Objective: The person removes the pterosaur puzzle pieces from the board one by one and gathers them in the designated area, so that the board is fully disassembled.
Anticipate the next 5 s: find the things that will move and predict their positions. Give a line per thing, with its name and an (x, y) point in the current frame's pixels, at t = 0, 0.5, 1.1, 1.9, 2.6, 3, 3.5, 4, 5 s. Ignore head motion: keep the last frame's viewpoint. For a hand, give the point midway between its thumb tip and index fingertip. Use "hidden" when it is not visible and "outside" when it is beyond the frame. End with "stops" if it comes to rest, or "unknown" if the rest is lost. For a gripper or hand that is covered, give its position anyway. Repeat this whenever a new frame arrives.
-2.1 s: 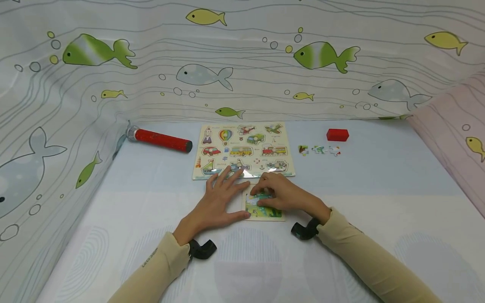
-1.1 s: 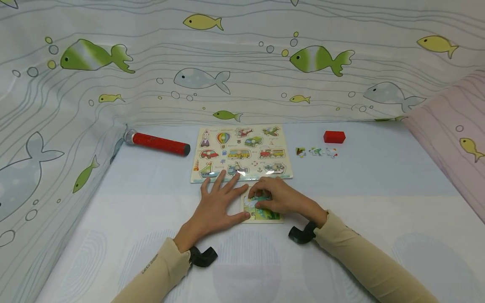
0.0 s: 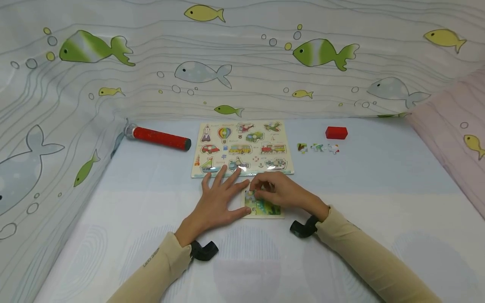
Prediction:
pale blue and green jigsaw piece: (249, 196) (266, 176) (300, 154) (304, 159) stops
right hand: (248, 195) (265, 175) (300, 152) (303, 158) (301, 163) (302, 161) (285, 169) (263, 193) (256, 201)

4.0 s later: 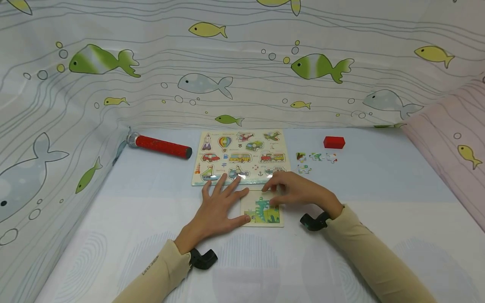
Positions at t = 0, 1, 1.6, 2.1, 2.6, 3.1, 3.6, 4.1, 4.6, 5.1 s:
teal dinosaur-pattern jigsaw piece: (263, 206) (263, 206) (263, 206) (263, 206) (262, 206) (261, 205) (261, 205) (261, 204) (268, 197) (289, 179)
right hand: (262, 200) (255, 208) (255, 209) (255, 209) (256, 208) (256, 208) (256, 205) (256, 202) (265, 192) (286, 176)

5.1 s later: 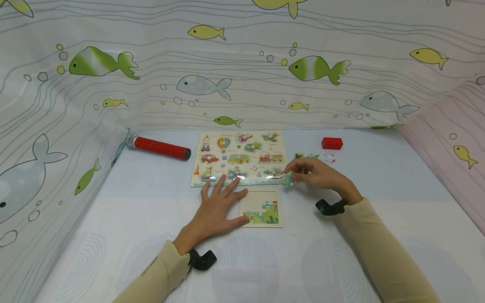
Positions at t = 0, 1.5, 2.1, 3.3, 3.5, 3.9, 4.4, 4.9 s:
teal dinosaur-pattern jigsaw piece: (287, 179) (316, 170) stops
right hand: (285, 176) (313, 167) (310, 172) (306, 168) (301, 170) (284, 181) (268, 203) (264, 210)

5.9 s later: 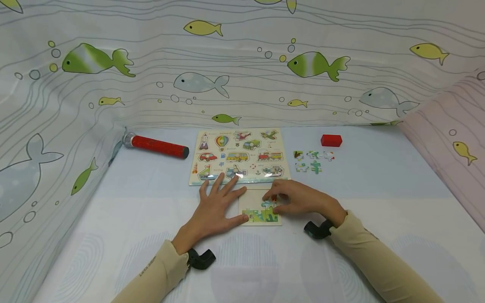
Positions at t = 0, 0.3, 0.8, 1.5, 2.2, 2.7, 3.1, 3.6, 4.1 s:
blue-green jigsaw piece with red spot: (268, 204) (268, 203) (278, 188) (309, 169) (328, 167) stops
right hand: (264, 209) (263, 207) (274, 189) (304, 170) (324, 168) (329, 169) (329, 169) (324, 164) (301, 170)

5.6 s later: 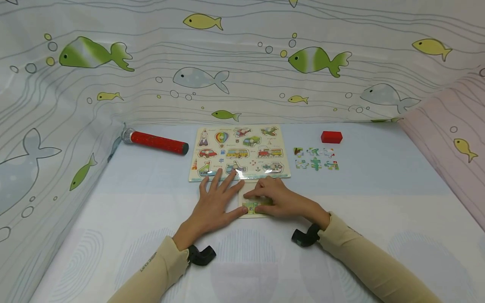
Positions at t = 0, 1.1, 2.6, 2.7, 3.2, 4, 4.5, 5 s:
green jigsaw piece with dark corner: (249, 206) (249, 207) (250, 203) (250, 205) (254, 202) (297, 182) (300, 180) (303, 178)
right hand: (245, 205) (244, 208) (247, 199) (246, 201) (251, 197) (294, 180) stops

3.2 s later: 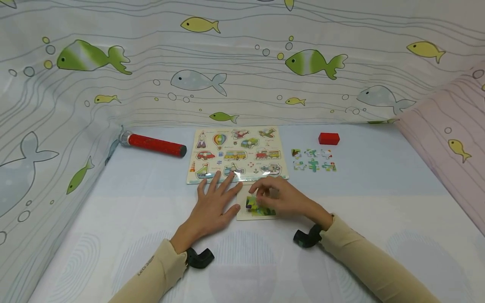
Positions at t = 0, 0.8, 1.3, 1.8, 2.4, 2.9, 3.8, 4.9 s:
green jigsaw piece with dark corner: (252, 204) (295, 184) (298, 181) stops
right hand: (249, 198) (292, 181) (294, 179) (293, 183) (282, 184) (256, 210) stops

